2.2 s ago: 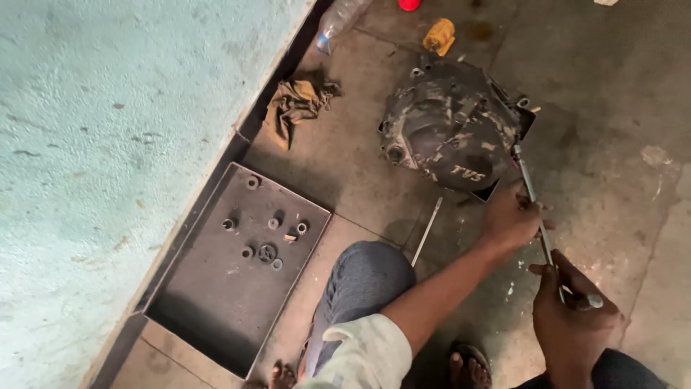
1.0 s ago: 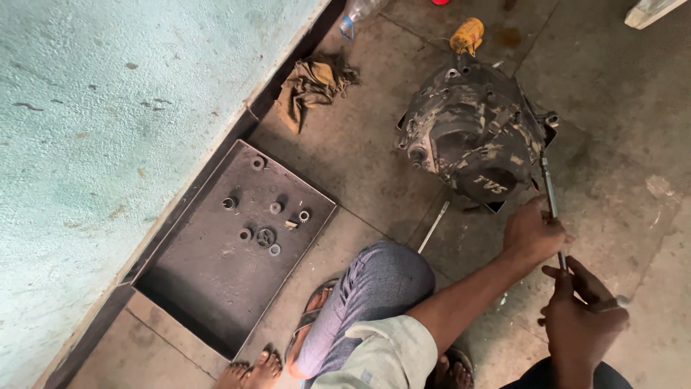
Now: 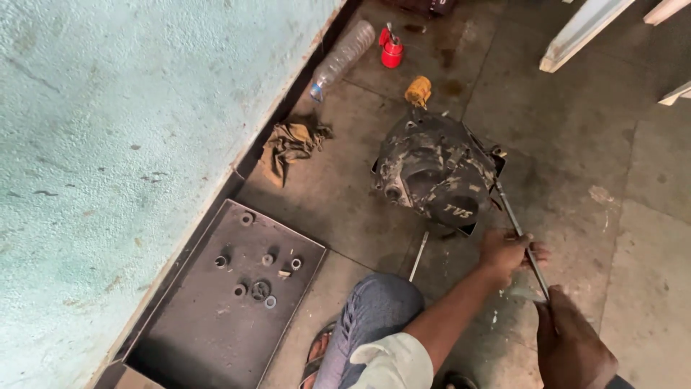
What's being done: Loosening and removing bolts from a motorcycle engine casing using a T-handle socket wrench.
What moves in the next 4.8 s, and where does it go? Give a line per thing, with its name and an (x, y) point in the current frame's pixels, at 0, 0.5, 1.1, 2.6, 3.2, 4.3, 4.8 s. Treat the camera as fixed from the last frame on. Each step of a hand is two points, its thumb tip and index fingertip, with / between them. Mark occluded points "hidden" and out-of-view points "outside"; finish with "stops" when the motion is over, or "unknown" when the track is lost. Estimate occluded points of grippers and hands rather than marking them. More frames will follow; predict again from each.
steel T-handle socket wrench: (527, 249) (531, 250) (522, 249) (520, 253) (520, 256) (501, 230) (499, 230)
left hand: (531, 234)/(533, 241) (533, 232)/(533, 238) (528, 232)/(529, 238) (508, 230)/(510, 230) (512, 232)/(513, 232) outside unknown
right hand: (539, 303)/(551, 286) (576, 313)/(604, 296) (570, 311)/(605, 308) (562, 308)/(597, 302) (550, 293)/(552, 290) (509, 258)/(510, 241) (504, 293)/(513, 241)

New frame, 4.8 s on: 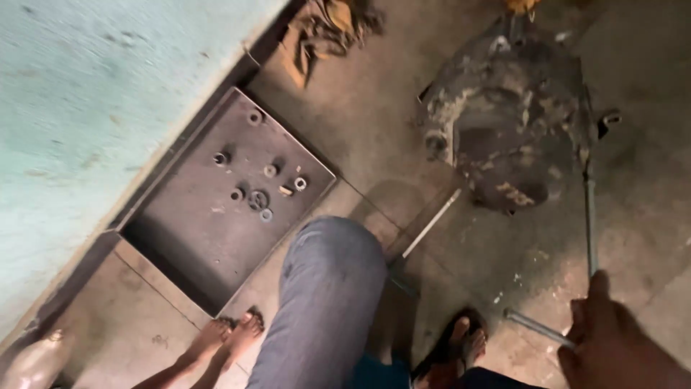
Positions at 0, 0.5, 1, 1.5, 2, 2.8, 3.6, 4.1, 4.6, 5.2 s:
steel T-handle socket wrench: (593, 259) (578, 258) (566, 240) (565, 268) (557, 271) (557, 271) (553, 279) (556, 271) (563, 288) (556, 283)
right hand: (571, 337)/(607, 279) (560, 292)/(579, 264) (558, 277)/(572, 259) (567, 316)/(549, 307) (571, 319)/(561, 315) unknown

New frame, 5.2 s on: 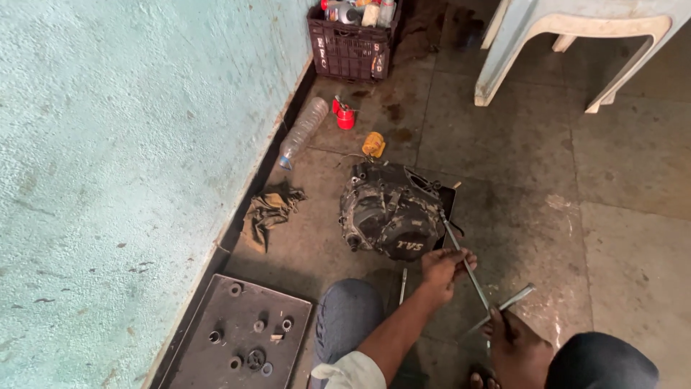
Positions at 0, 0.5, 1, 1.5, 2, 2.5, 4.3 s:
steel T-handle socket wrench: (469, 270) (471, 266) (470, 264) (471, 261) (475, 265) (476, 261) (461, 298)
left hand: (463, 251)/(465, 254) (470, 255)/(480, 262) (471, 254)/(477, 259) (477, 257)/(484, 264) (475, 254)/(480, 260) (477, 251)/(482, 255) outside
right hand: (495, 313)/(498, 309) (511, 316)/(526, 298) (502, 300)/(498, 299) (489, 314)/(494, 296) (512, 315)/(518, 295) (513, 307)/(510, 300) (463, 349)/(467, 303)

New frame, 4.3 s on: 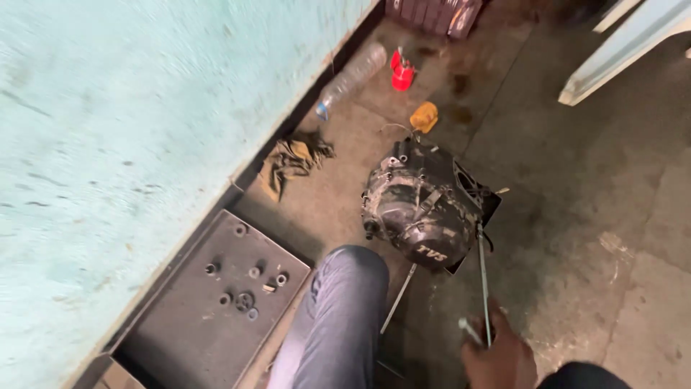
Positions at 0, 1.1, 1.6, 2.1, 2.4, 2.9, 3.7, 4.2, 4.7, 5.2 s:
steel T-handle socket wrench: (485, 290) (489, 304) (490, 315) (488, 316) (483, 316) (481, 319) (480, 314) (481, 316) (482, 312) (481, 305)
left hand: (258, 376)/(253, 368) (487, 297)/(494, 305) (487, 303)/(494, 307) (487, 306)/(493, 308) (481, 305)/(485, 304) (482, 306)/(486, 306) (479, 298)/(486, 296) (483, 299)/(490, 309) stops
right hand: (469, 336)/(489, 296) (486, 364)/(499, 343) (510, 367)/(499, 360) unknown

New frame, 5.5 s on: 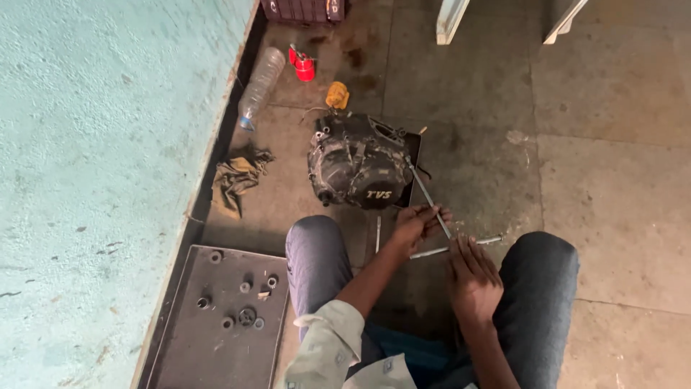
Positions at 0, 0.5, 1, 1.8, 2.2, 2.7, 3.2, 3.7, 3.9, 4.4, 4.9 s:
left hand: (435, 207)/(442, 210) (437, 206)/(442, 210) (432, 205)/(437, 205) (423, 203)/(429, 204) (424, 203)/(429, 204) (425, 201)/(430, 201) (424, 200)/(429, 200) (428, 201)/(433, 199) (428, 200)/(433, 198) (431, 203)/(437, 200) (431, 206)/(436, 204)
right hand: (455, 257)/(458, 240) (474, 252)/(496, 236) (453, 249)/(453, 248) (442, 247)/(446, 246) (457, 260)/(454, 241) (441, 245)/(440, 240) (451, 257)/(448, 243) (444, 251)/(449, 244) (441, 249)/(446, 242) (451, 227)/(446, 227) (443, 237)/(437, 234)

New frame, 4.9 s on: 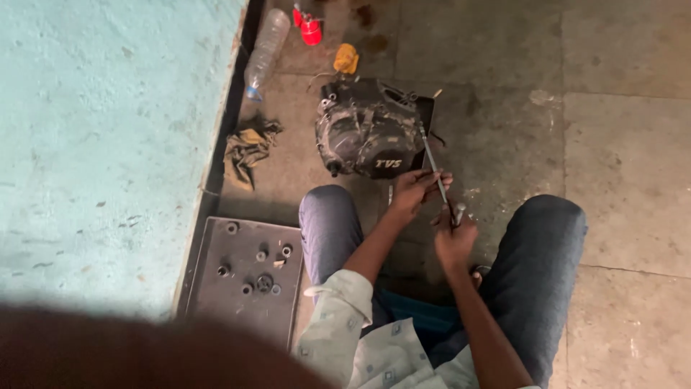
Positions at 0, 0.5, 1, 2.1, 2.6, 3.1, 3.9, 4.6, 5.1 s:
right hand: (446, 206)/(441, 203) (440, 211)/(440, 206) (441, 210)/(441, 200) (471, 232)/(468, 213) (453, 222)/(449, 220) (471, 249)/(485, 233) (474, 240)/(497, 221) (462, 232)/(475, 224) (444, 232)/(450, 220)

